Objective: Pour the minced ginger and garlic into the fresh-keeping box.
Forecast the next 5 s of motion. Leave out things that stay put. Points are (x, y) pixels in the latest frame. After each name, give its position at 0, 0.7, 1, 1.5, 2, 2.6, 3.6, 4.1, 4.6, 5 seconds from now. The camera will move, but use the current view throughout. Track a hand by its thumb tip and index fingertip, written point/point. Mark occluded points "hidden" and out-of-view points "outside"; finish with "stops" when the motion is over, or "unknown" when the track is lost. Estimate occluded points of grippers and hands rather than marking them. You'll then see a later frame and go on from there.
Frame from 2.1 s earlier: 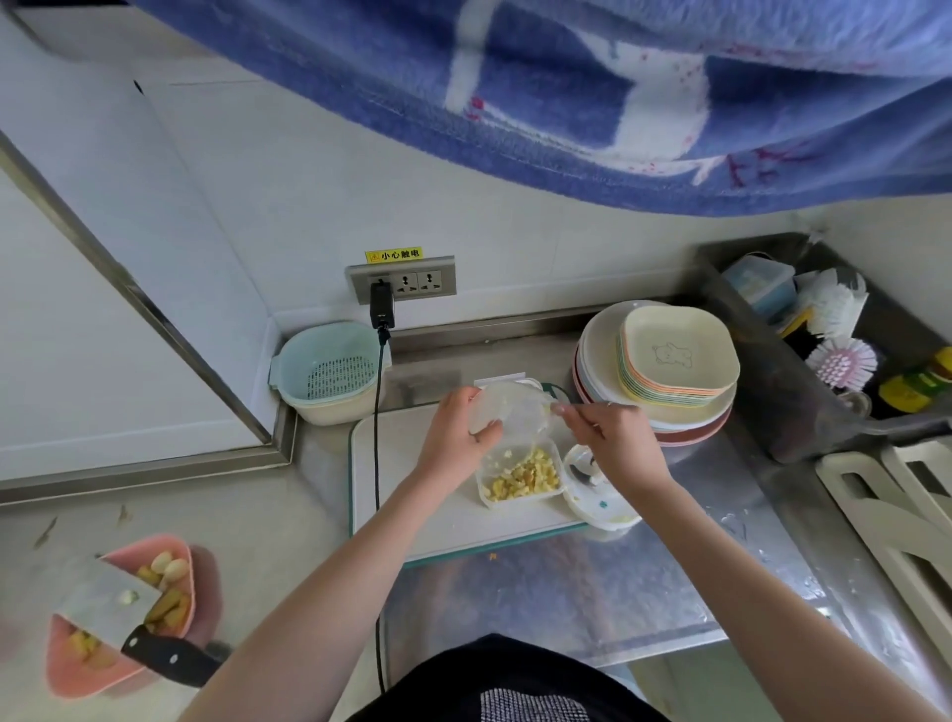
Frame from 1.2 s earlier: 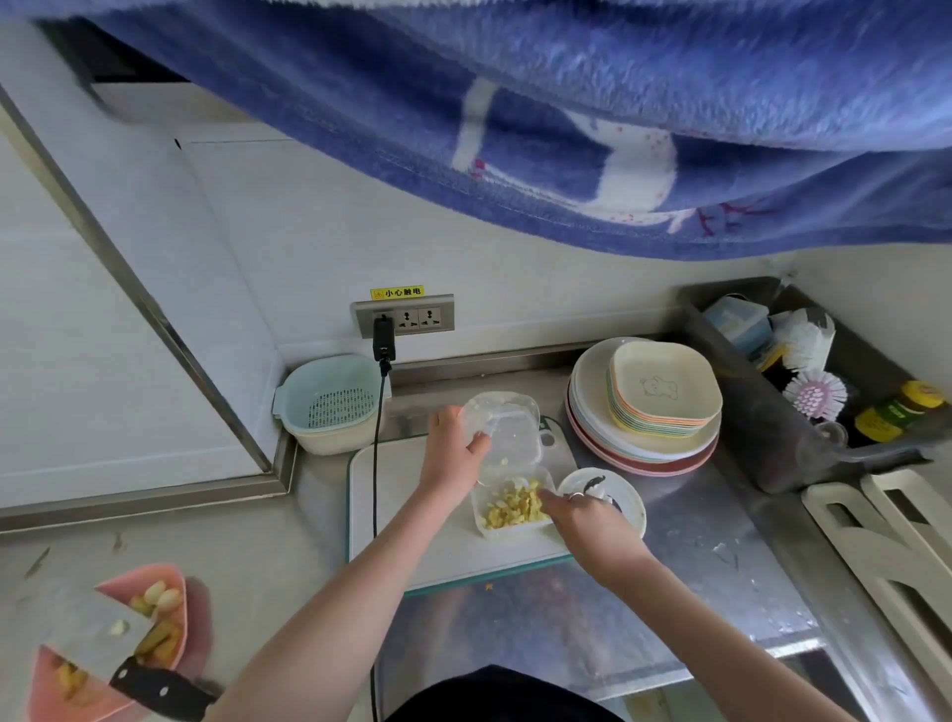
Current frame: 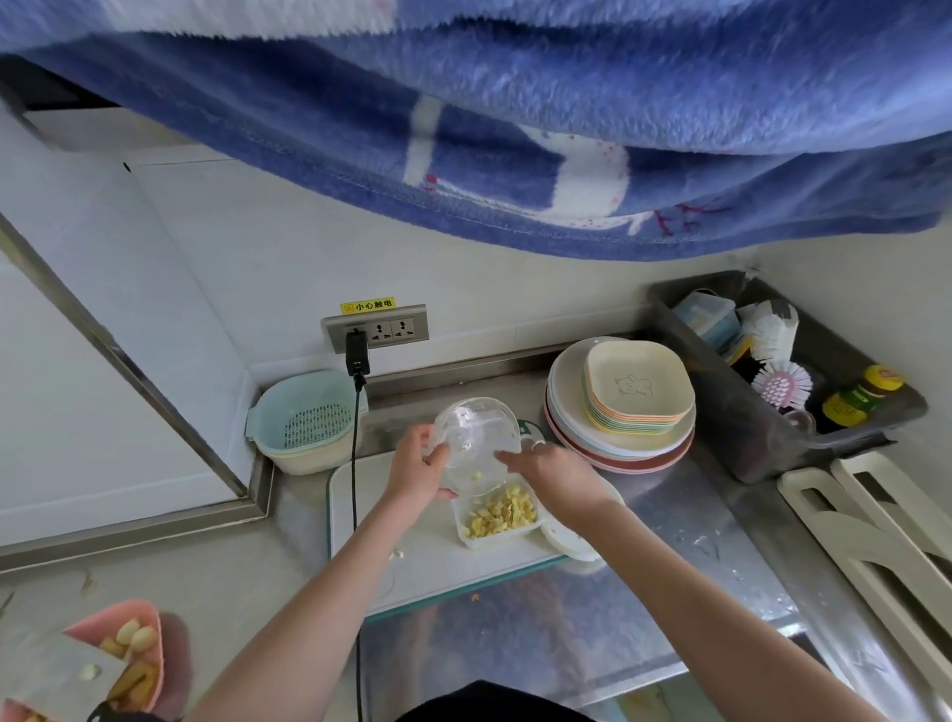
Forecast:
small white plastic spoon: (483, 451) (498, 449) (489, 466) (458, 445) (471, 447) (454, 430) (486, 431) (491, 476) (475, 450) (495, 473)
left hand: (446, 443)/(436, 427) (447, 440)/(441, 426) (444, 427)/(445, 434) (431, 428)/(460, 443) (432, 435)/(443, 444) (433, 427)/(449, 428) (449, 459)/(440, 440) (452, 463)/(439, 433) (469, 459)/(449, 429) (457, 464)/(436, 433)
right hand: (540, 469)/(492, 440) (539, 463)/(509, 445) (528, 473)/(497, 459) (485, 445)/(477, 451) (495, 446)/(485, 448) (479, 432)/(466, 430) (522, 437)/(500, 425) (521, 483)/(505, 475) (511, 461)/(487, 443) (523, 471)/(510, 463)

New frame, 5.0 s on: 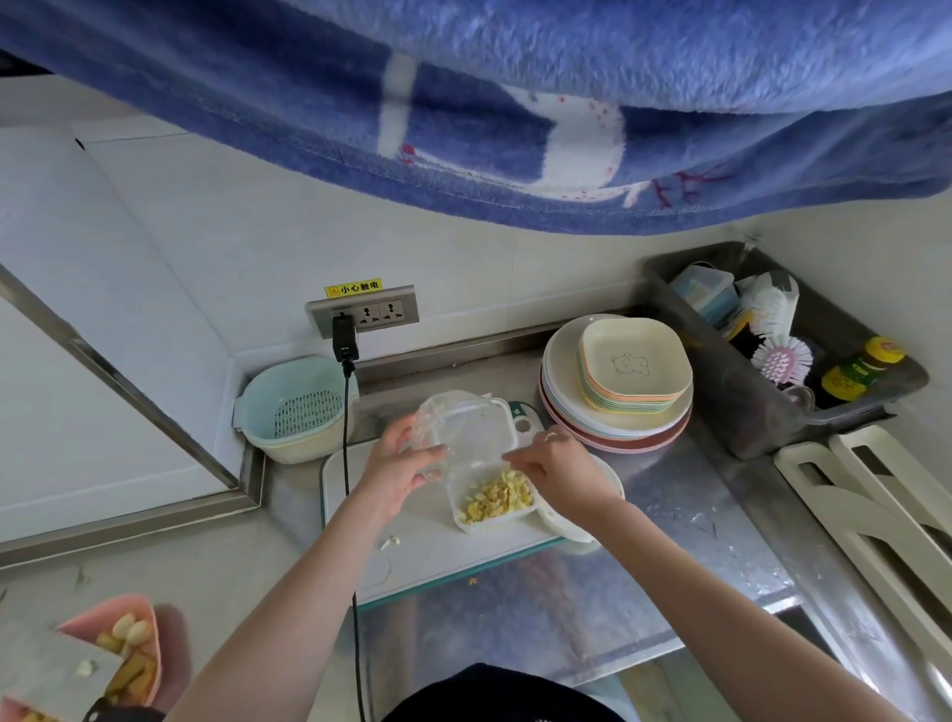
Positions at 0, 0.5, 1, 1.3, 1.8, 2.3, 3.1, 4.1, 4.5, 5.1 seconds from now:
clear round grinder bowl: (458, 430) (456, 427) (465, 431) (461, 437) (459, 435) (418, 436) (399, 488) (396, 497) stops
small white plastic spoon: (489, 459) (464, 449) (471, 442) (509, 469) (499, 459) (528, 420) (412, 472) (450, 500) stops
clear fresh-keeping box with hinged lid: (495, 496) (495, 496) (495, 496) (495, 496) (495, 496) (495, 496) (495, 496) (491, 474) (489, 464) (487, 445)
left hand: (450, 450)/(428, 418) (447, 441)/(428, 417) (462, 447)/(439, 420) (458, 442)/(430, 418) (456, 441)/(429, 418) (391, 423)/(412, 453) (372, 474)/(379, 494) (453, 503)/(454, 439) (477, 489)/(458, 421) (475, 481)/(464, 418)
right hand: (517, 455)/(504, 447) (490, 452)/(476, 441) (502, 442)/(484, 434) (543, 466)/(523, 458) (529, 462)/(514, 448) (550, 411)/(552, 434) (425, 457)/(463, 480) (514, 494)/(509, 464) (519, 468)/(513, 468) (505, 471)/(487, 407)

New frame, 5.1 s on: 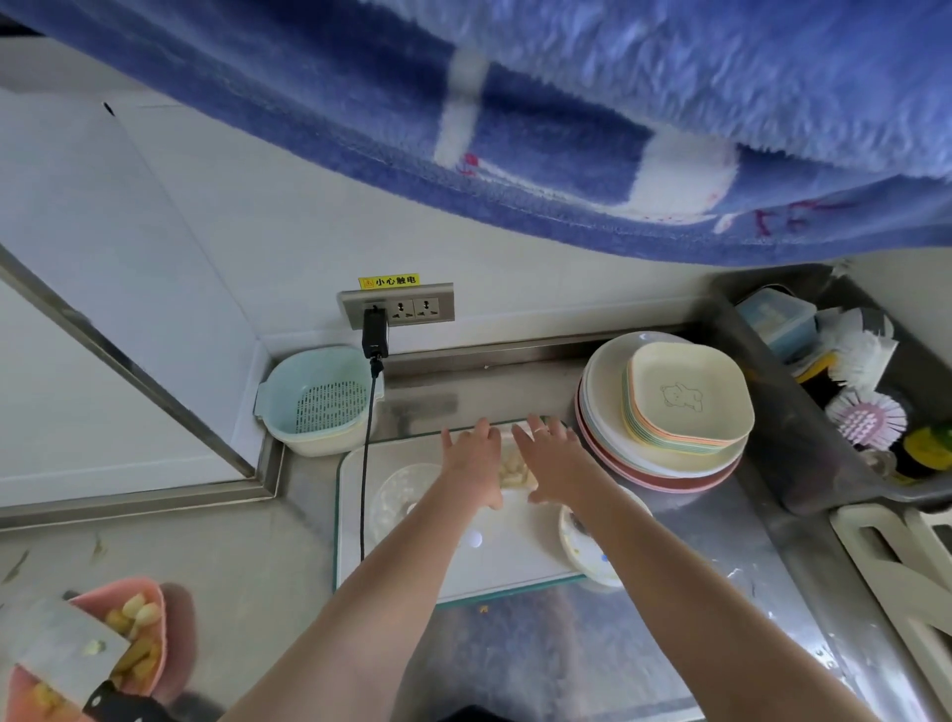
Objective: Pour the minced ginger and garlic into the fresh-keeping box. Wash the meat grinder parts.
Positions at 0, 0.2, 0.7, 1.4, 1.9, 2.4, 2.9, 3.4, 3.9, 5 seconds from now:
clear round grinder bowl: (411, 508) (411, 508) (411, 508) (411, 508) (442, 531) (466, 560) (591, 599) outside outside outside
small white plastic spoon: (474, 537) (474, 537) (474, 537) (474, 537) (466, 543) (488, 567) (614, 596) outside outside outside
white grinder lid with blade: (599, 542) (599, 542) (599, 542) (599, 542) (603, 543) (577, 532) (729, 585) outside outside outside
left hand: (496, 502)/(492, 430) (500, 507)/(497, 438) (503, 517)/(502, 412) (475, 476)/(462, 417) (397, 514)/(409, 516) (420, 558)/(436, 539) (539, 566)/(554, 553) outside outside outside
right hand: (530, 494)/(518, 423) (531, 508)/(520, 434) (524, 516)/(523, 416) (559, 536)/(596, 457) (575, 542)/(605, 487) (544, 557)/(577, 485) (660, 584)/(722, 520) outside outside outside

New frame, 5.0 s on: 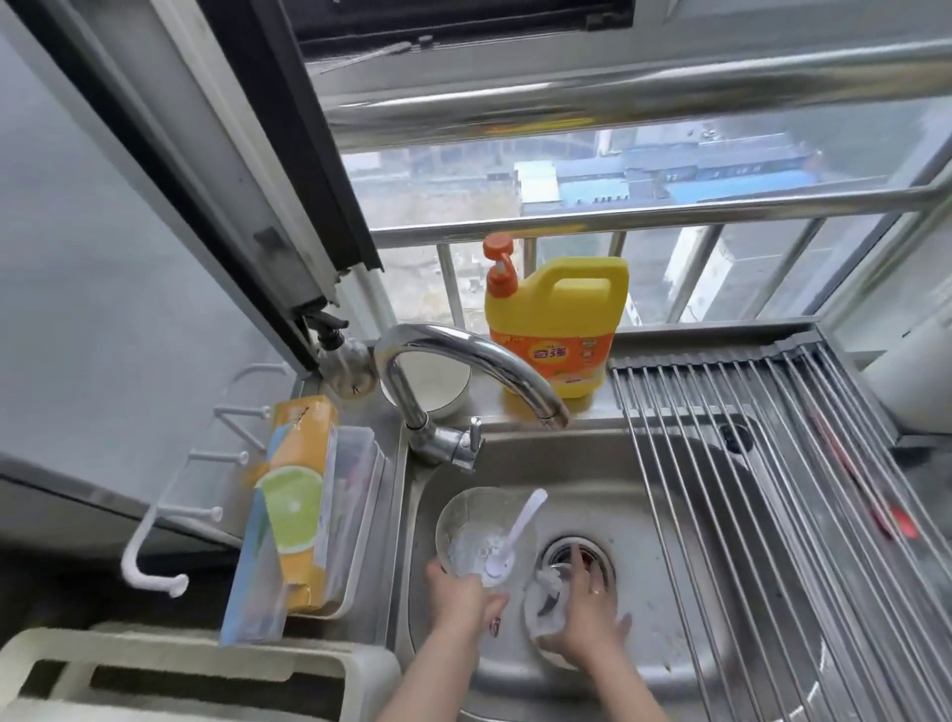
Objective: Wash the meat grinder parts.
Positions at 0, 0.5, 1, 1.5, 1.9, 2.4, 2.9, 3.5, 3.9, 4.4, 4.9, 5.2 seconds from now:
clear round grinder bowl: (486, 539) (527, 538) (529, 515) (549, 504) (564, 505) (548, 518) (566, 524) (559, 510) (559, 499) (548, 497) stops
small white plastic spoon: (518, 529) (549, 547) (550, 513) (578, 524) (606, 466) hidden hidden hidden hidden hidden hidden (565, 441)
left hand: (476, 594)/(455, 557) (509, 588)/(496, 556) (493, 571)/(493, 517) (523, 506)/(528, 511) (535, 501)/(544, 518) (519, 519)/(521, 525) (532, 528)/(533, 532) (525, 503)/(519, 517) (524, 495)/(522, 507) (516, 490)/(514, 502) stops
right hand: (534, 628)/(575, 548) (480, 437)/(471, 451) (545, 441)/(525, 437) (577, 471)/(581, 430) (551, 506)/(534, 474) (567, 502)/(542, 494) (561, 519)/(550, 499) (558, 473)/(541, 465) (541, 465)/(544, 471) (534, 451)/(527, 456) (547, 442)/(533, 431) (548, 434)/(539, 444)

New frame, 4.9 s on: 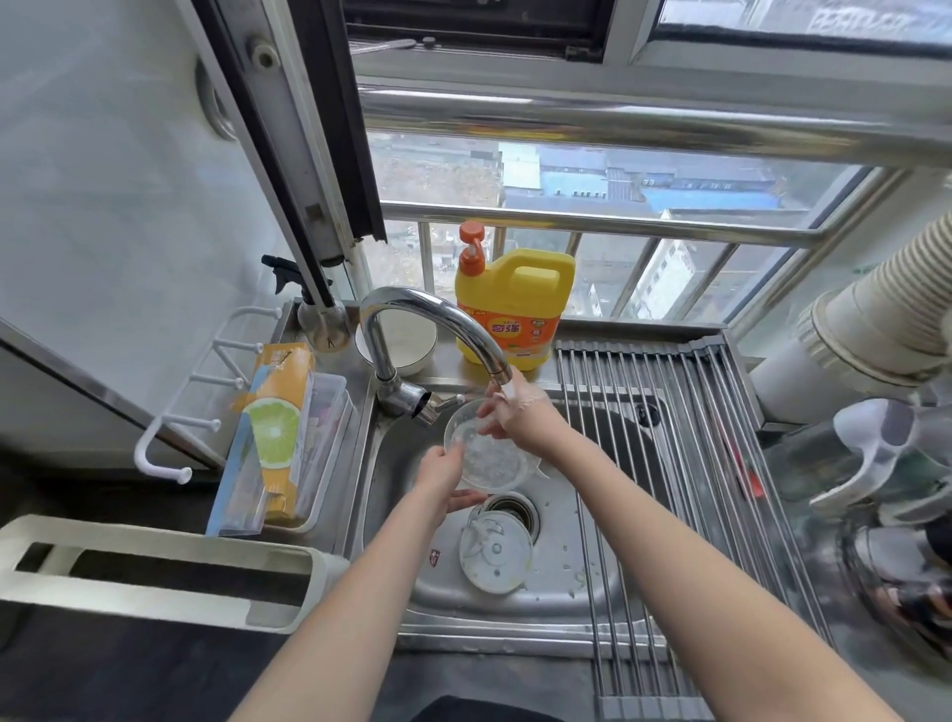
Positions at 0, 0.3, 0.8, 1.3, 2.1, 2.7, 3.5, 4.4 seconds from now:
clear round grinder bowl: (491, 445) (493, 445) (495, 448) (496, 452) (500, 457) (496, 459) (486, 423) (503, 445)
small white plastic spoon: hidden (508, 396) (549, 426) (512, 405) (612, 503) (613, 492) stops
left hand: (463, 435)/(460, 449) (464, 439)/(463, 451) (470, 455)/(470, 453) (475, 464)/(476, 455) (473, 467)/(471, 458) (476, 475)/(472, 457) (492, 448)/(476, 429) (464, 476)/(474, 454)
right hand: (495, 399)/(485, 390) (497, 392)/(488, 398) (543, 385)/(541, 386) (496, 391)/(494, 389) (625, 463)/(625, 465) (524, 459)/(516, 457) (524, 432)/(510, 386) (521, 479)/(518, 468)

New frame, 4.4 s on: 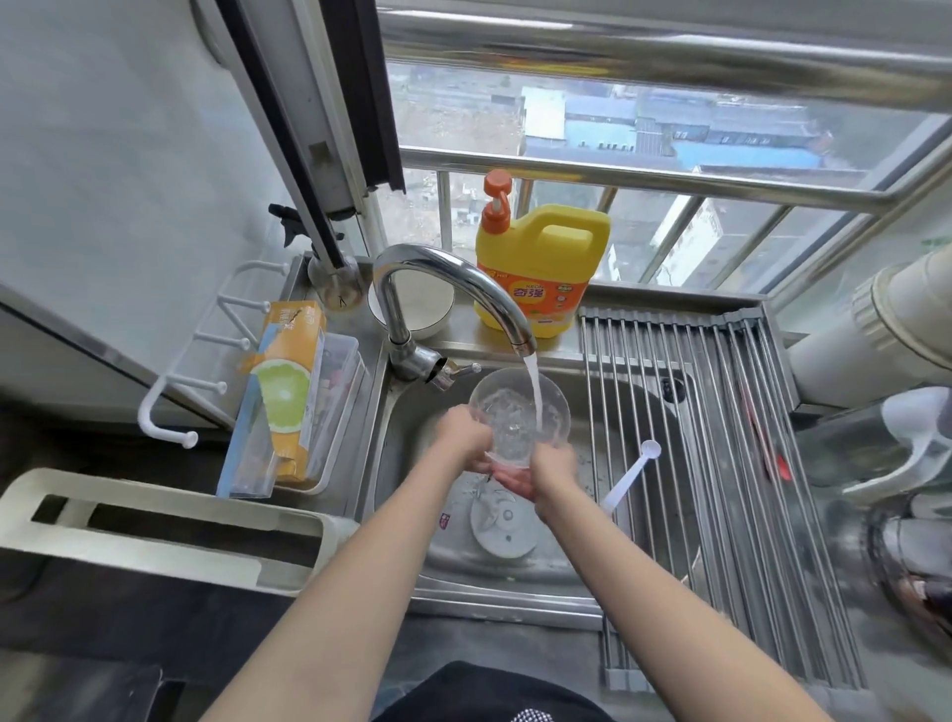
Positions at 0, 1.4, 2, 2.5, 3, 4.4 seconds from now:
clear round grinder bowl: (519, 415) (511, 425) (502, 427) (516, 412) (513, 414) (538, 446)
left hand: (477, 446)/(488, 423) (478, 428)/(471, 433) (462, 453)/(472, 421) (493, 447)/(493, 441) (494, 427)/(477, 416) (500, 407)/(494, 415)
right hand: (536, 452)/(533, 440) (539, 460)/(535, 440) (536, 462)/(538, 436) (559, 420)/(554, 432) (554, 408)/(547, 402) (564, 456)/(556, 456)

